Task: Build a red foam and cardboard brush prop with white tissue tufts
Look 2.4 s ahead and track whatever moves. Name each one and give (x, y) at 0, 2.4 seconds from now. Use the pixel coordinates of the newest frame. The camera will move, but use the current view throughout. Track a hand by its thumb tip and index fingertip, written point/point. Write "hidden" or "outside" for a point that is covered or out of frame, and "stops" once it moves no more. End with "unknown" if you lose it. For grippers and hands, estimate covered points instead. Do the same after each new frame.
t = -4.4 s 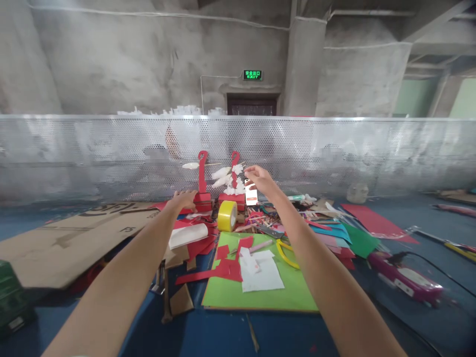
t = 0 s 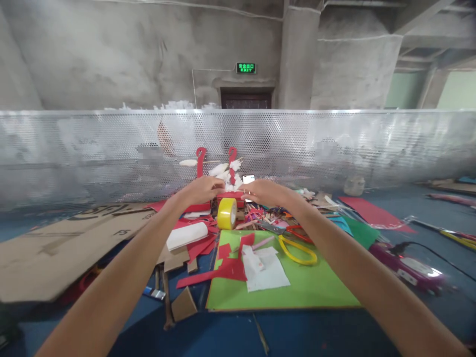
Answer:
thin pinkish-red strip: (234, 193) (208, 213)
left hand: (224, 191)/(221, 195) (202, 221)/(204, 221)
right hand: (245, 197)/(242, 195) (260, 193)/(264, 199)

